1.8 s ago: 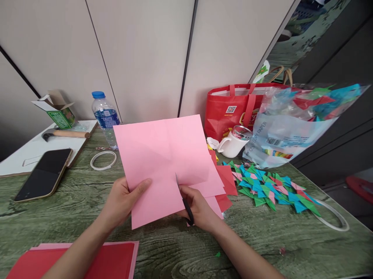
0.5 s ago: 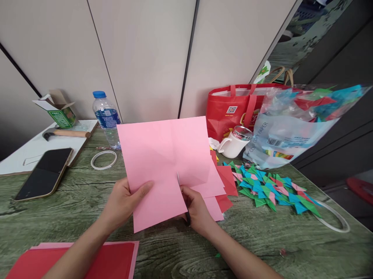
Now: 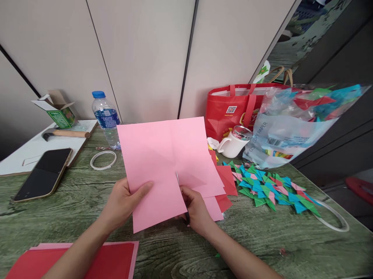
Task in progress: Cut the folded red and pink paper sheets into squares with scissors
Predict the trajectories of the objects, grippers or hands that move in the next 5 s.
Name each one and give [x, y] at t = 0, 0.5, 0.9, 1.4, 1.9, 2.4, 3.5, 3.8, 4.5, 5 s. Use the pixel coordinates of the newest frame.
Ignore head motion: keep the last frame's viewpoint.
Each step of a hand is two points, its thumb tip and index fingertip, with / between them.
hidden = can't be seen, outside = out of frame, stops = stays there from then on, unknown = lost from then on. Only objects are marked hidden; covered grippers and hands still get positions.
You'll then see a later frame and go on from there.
pink paper sheet: [165, 169] [169, 174] [168, 173] [168, 173] [165, 174] [161, 177] [165, 183] stops
left hand: [152, 184]/[151, 185] [156, 186]/[155, 190] [155, 186]/[155, 188] [156, 186]/[155, 186] [156, 187]/[155, 184] [150, 177]/[147, 177] [155, 181]/[153, 180] stops

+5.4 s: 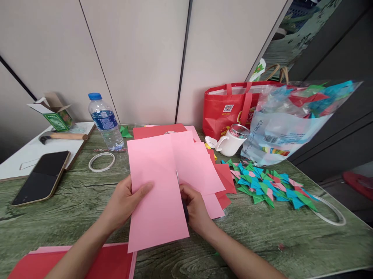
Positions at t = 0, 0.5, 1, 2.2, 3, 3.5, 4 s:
left hand: [153, 183]/[152, 181] [153, 183]/[152, 181] [154, 185]/[153, 183] [158, 189]/[155, 191] stops
right hand: [167, 206]/[172, 200] [169, 204]/[173, 201] [168, 206]/[173, 195] [169, 204]/[175, 196] [169, 204]/[176, 197] [173, 203]/[177, 199] [175, 201]/[177, 200]

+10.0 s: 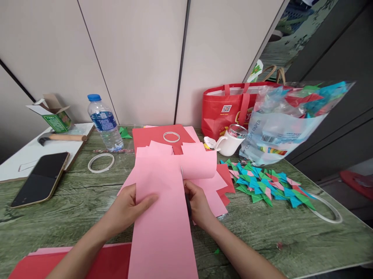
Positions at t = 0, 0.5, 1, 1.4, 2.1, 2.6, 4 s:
black-handled scissors: [187, 199] [187, 198] [187, 195] [188, 197] [189, 196] [189, 196] [191, 190]
left hand: [158, 196]/[153, 203] [158, 195]/[153, 202] [159, 198]/[154, 202] [159, 200]/[153, 205] [161, 199]/[153, 205] [161, 199]/[154, 208] [164, 204]/[157, 213]
right hand: [171, 202]/[176, 195] [172, 201]/[176, 195] [174, 200]/[178, 194] [174, 197]/[179, 191] [174, 197]/[180, 191] [174, 197]/[181, 192] [178, 193]/[181, 188]

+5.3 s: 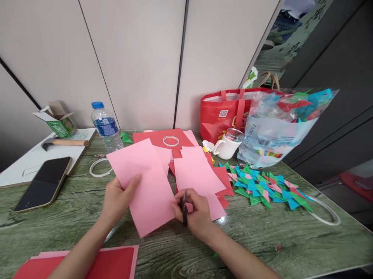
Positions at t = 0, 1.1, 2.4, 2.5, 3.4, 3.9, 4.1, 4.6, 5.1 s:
black-handled scissors: [184, 208] [204, 174] [186, 191] [185, 192] [185, 191] [193, 185] [193, 200] [200, 194] [208, 177]
pink paper sheet: [146, 184] [152, 171] [155, 173] [155, 173] [155, 173] [157, 181] [172, 176] [179, 182] [167, 171]
left hand: [140, 176]/[137, 181] [151, 191]/[146, 178] [151, 190]/[150, 174] [151, 188]/[150, 173] [149, 184]/[149, 174] [146, 193]/[145, 179] [145, 205]/[139, 195] [154, 201]/[159, 179] [146, 182]/[149, 185]
right hand: [174, 206]/[175, 201] [207, 177]/[206, 168] [174, 192]/[177, 183] [173, 193]/[177, 183] [173, 195]/[175, 184] [183, 181]/[182, 177] [182, 186]/[175, 185] [186, 181]/[185, 180] [196, 174]/[202, 169]

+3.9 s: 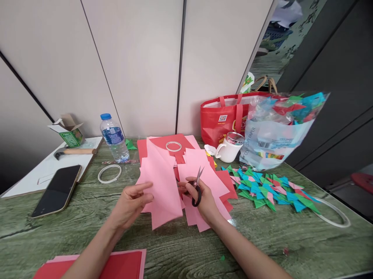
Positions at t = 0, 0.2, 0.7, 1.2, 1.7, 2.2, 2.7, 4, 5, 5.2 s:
black-handled scissors: [196, 188] [198, 202] [204, 196] [211, 179] [208, 179] [217, 176] [211, 177] [181, 208] stops
pink paper sheet: [163, 184] [177, 180] [183, 186] [172, 175] [164, 185] [173, 196] [170, 170] [153, 148] [159, 155] [159, 155]
left hand: [153, 196]/[151, 183] [153, 207]/[147, 198] [161, 203]/[165, 183] [152, 186]/[155, 189] [146, 180]/[149, 184] [152, 184]/[153, 195] [155, 189]/[157, 192] [153, 186]/[152, 195] [156, 192]/[156, 205] [156, 192]/[156, 206]
right hand: [187, 184]/[186, 180] [186, 189]/[179, 188] [189, 185]/[189, 183] [199, 177]/[205, 172] [196, 179]/[199, 173] [205, 174]/[211, 165] [199, 177]/[203, 169] [171, 219]/[168, 205] stops

